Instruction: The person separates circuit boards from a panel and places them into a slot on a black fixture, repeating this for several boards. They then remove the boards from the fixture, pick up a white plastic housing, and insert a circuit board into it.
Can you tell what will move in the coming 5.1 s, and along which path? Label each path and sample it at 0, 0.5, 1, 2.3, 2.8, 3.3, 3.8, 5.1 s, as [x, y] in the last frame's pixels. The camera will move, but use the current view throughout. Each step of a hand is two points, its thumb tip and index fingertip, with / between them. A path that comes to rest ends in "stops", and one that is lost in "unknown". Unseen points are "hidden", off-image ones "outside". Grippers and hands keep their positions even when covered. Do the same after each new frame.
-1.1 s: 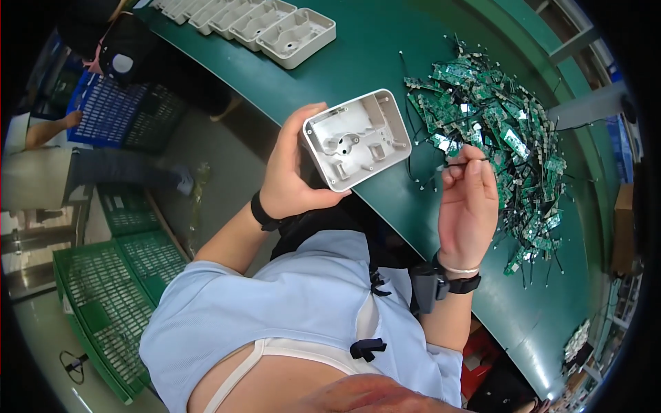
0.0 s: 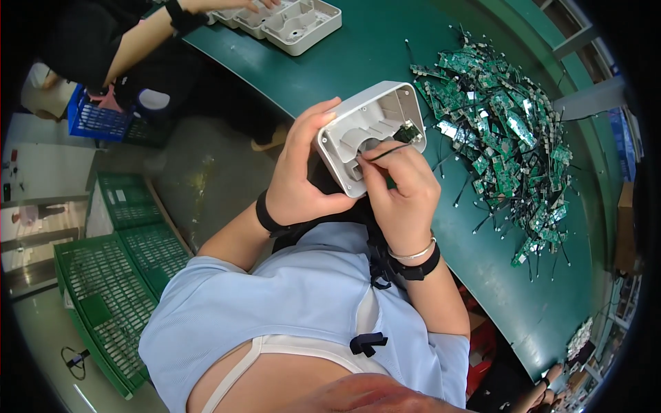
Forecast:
white plastic housing: hidden [363, 135] [359, 140] [390, 230] [483, 273] [552, 334] stops
green circuit board with wire: [406, 133] [401, 128] [410, 145] [372, 267] [450, 305] hidden hidden hidden
white plastic housing: [303, 26] [303, 26] [303, 26] [303, 26] [303, 26] [303, 26] [383, 93] [396, 179]
right hand: [369, 161]/[372, 156] [413, 144]/[425, 139] [410, 161]/[419, 146] [387, 257]/[394, 252] [466, 308]/[468, 301] [541, 345]/[543, 342] [559, 289]/[564, 285] [410, 192]/[418, 193]

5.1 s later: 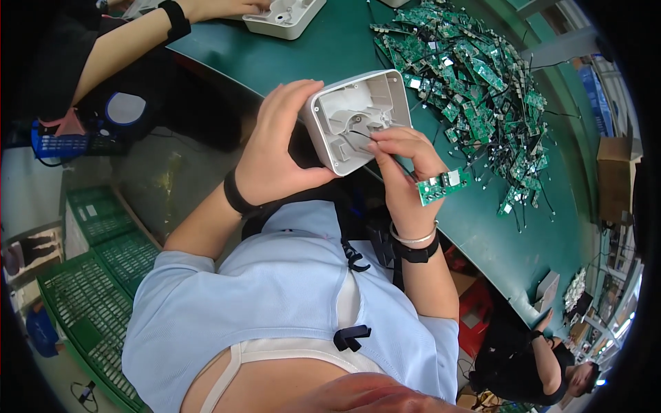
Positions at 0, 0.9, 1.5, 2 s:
green circuit board with wire: [444, 185] [409, 188] [399, 196] [401, 188]
left hand: [330, 166]/[320, 85] [334, 175]/[325, 88] [331, 184]/[325, 97] [327, 183]/[316, 95]
right hand: [377, 146]/[386, 145] [364, 152]/[368, 146] [356, 160]/[360, 157] [354, 154]/[359, 148]

